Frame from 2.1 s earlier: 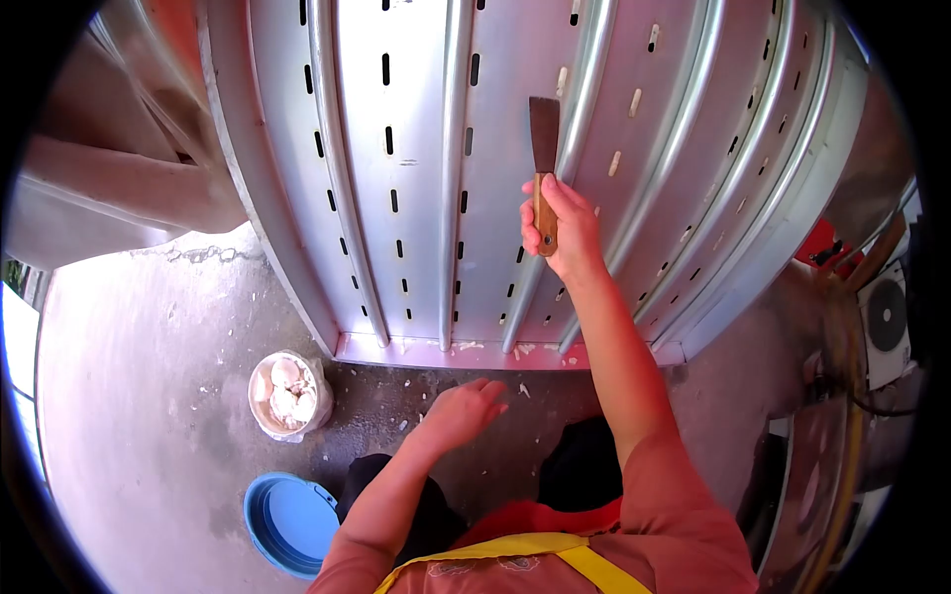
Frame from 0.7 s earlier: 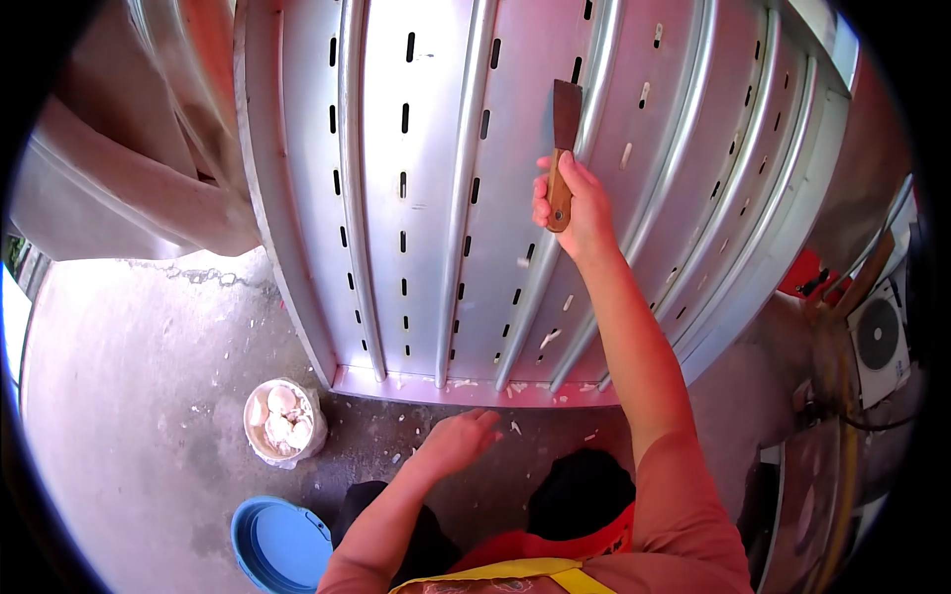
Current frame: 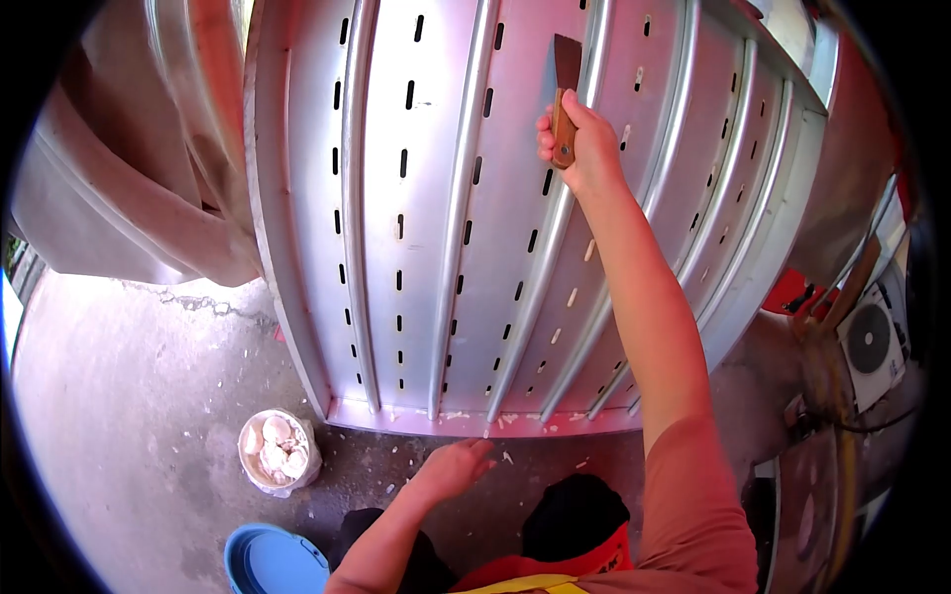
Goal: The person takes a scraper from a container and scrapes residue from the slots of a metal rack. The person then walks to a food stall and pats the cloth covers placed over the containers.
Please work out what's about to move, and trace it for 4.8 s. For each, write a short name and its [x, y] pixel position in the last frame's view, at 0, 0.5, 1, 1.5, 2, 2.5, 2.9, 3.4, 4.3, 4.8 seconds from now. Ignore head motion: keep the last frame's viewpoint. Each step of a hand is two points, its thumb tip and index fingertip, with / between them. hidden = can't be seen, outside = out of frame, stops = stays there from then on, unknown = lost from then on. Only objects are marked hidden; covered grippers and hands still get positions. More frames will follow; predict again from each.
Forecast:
wooden-handled metal scraper: [566, 95] [578, 38] [504, 319] [487, 425] [484, 426] [479, 427] [484, 427] [521, 408] [543, 385] [546, 386]
left hand: [492, 464]/[487, 448] [490, 462]/[485, 446] [496, 478]/[494, 461] [498, 483]/[497, 466] [503, 481]/[501, 464] [498, 486]/[497, 469] [501, 487]/[499, 471] [505, 481]/[506, 462] [493, 476]/[484, 466] [490, 480]/[490, 462]
right hand: [570, 94]/[552, 112] [576, 32]/[562, 48] [505, 323]/[493, 333] [486, 429]/[482, 439] [489, 427]/[479, 441] [484, 427]/[470, 441] [489, 426]/[476, 440] [536, 417]/[535, 411] [558, 387]/[559, 383] [561, 392]/[560, 390]

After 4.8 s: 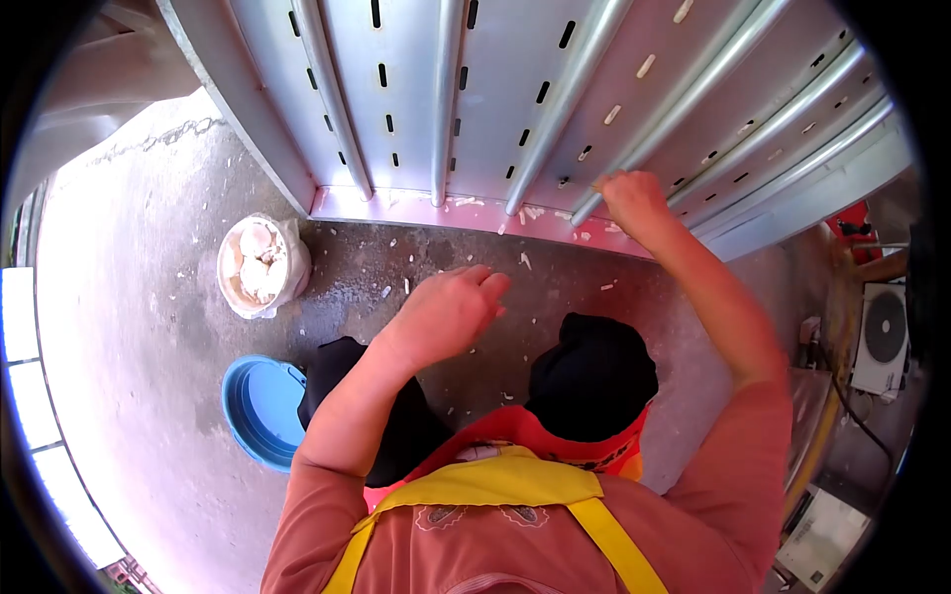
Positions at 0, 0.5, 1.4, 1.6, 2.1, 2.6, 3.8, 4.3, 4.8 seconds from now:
wooden-handled metal scraper: [588, 183] [587, 193] [597, 207] [593, 209] [578, 216] [600, 165] [647, 107] [660, 105] [672, 75]
right hand: [607, 196]/[606, 193] [609, 205]/[609, 202] [610, 225]/[618, 220] [596, 228]/[595, 230] [576, 224]/[568, 235] [601, 172]/[586, 185] [644, 115]/[626, 128] [656, 110]/[639, 125] [671, 89]/[647, 94]

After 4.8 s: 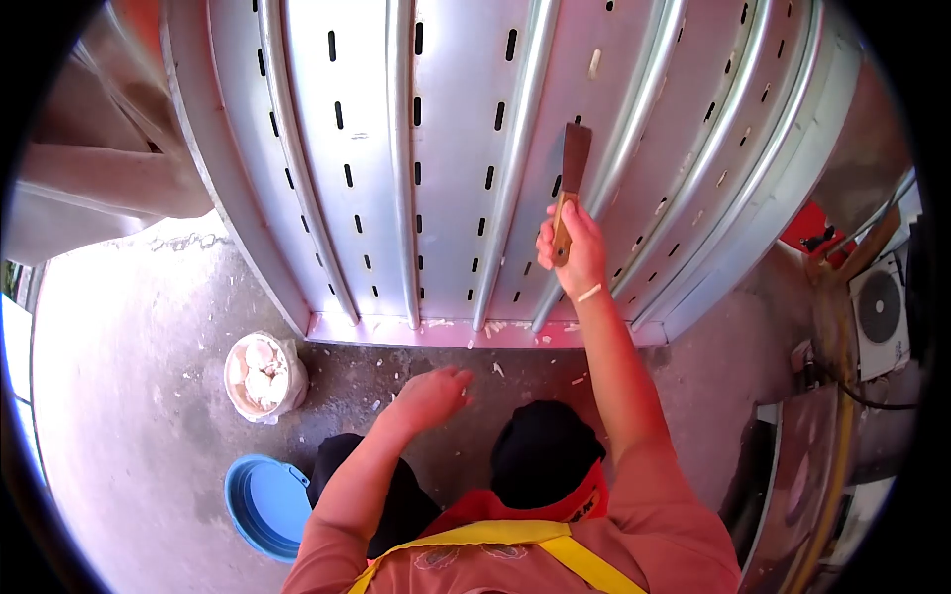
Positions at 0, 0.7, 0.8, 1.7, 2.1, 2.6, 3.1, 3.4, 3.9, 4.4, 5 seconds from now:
wooden-handled metal scraper: [569, 192] [589, 161] [598, 125] [577, 193] [585, 185] [583, 185] [607, 122] [621, 74] [611, 78] [637, 4] outside
right hand: [569, 204]/[553, 213] [590, 157]/[574, 168] [599, 141]/[583, 152] [565, 203]/[565, 205] [565, 202]/[566, 206] [601, 190]/[576, 215] [609, 125]/[589, 126] [622, 74]/[602, 80] [620, 72]/[596, 85] outside/[620, 17] outside

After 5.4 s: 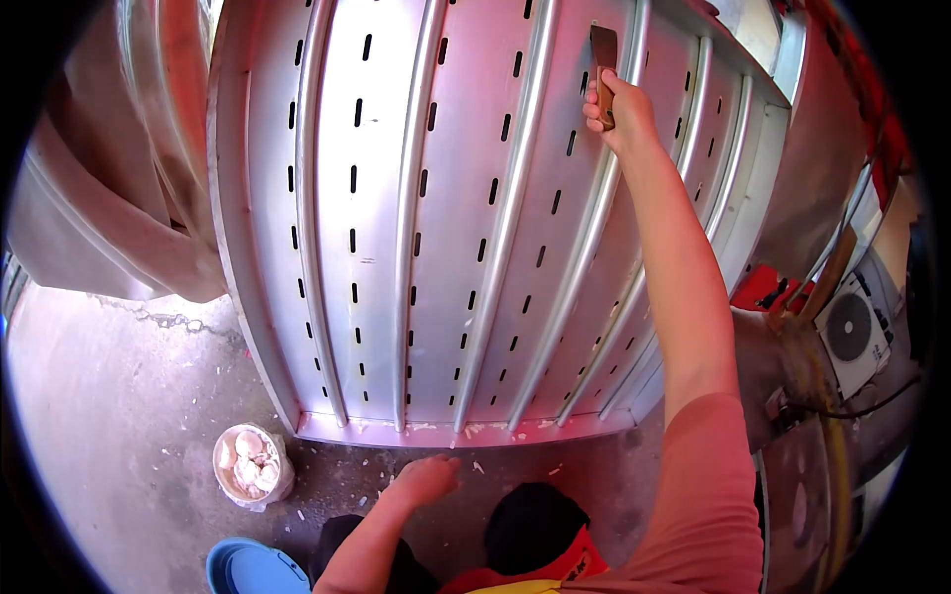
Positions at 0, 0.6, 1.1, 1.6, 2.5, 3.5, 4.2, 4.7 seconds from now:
wooden-handled metal scraper: [606, 73] [610, 69] [449, 367] [438, 438] [384, 434] hidden hidden hidden
left hand: [458, 483]/[452, 469] [459, 485]/[453, 469] [441, 477]/[439, 477] [444, 491]/[444, 490] [398, 493]/[396, 466] unknown
right hand: [606, 68]/[596, 79] [613, 66]/[596, 76] [472, 374]/[463, 373] [465, 443]/[456, 428] [575, 511]/[558, 506] outside/[587, 582] unknown

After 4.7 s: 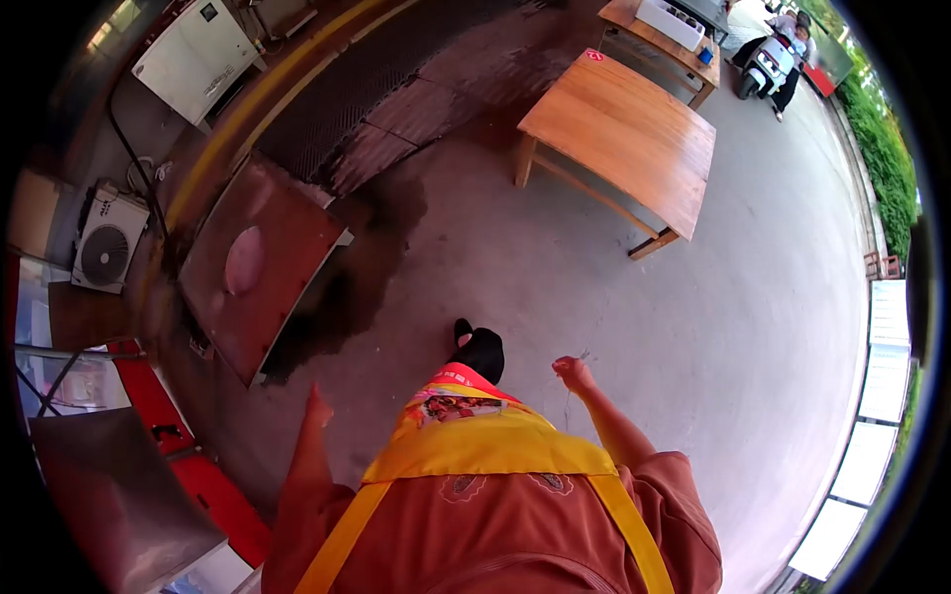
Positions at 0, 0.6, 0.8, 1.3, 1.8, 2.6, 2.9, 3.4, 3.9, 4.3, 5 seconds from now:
left hand: [327, 406]/[323, 400] [439, 73]/[468, 84] [432, 32]/[459, 36] outside outside outside outside outside outside outside outside
right hand: [553, 365]/[554, 365] [422, 95]/[415, 79] [429, 35]/[418, 28] outside outside outside outside outside outside outside outside

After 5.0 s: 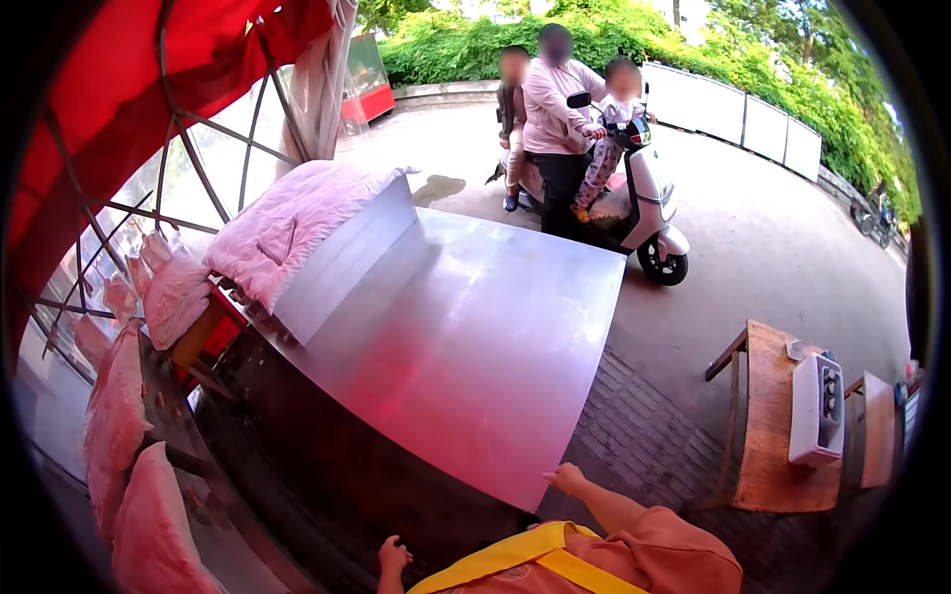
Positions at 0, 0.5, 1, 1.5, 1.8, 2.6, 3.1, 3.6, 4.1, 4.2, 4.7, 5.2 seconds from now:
left hand: [406, 545]/[401, 538] [421, 555]/[415, 549] [425, 543]/[420, 538] [422, 556]/[419, 558] [416, 550]/[417, 554] [426, 558]/[422, 551] [431, 557]/[427, 549] [429, 555]/[427, 550] [424, 557]/[424, 560] [420, 560]/[422, 558] [425, 567]/[419, 559] [338, 502]/[340, 497]
right hand: [543, 478]/[554, 484] [564, 487]/[575, 491] [550, 486]/[558, 488] [559, 496]/[559, 497] [553, 501]/[560, 502] [552, 503]/[561, 508] [552, 504]/[564, 507] [549, 501]/[561, 504] [545, 493]/[548, 495] [540, 492]/[542, 494] [539, 489]/[541, 486] [474, 485]/[477, 486]

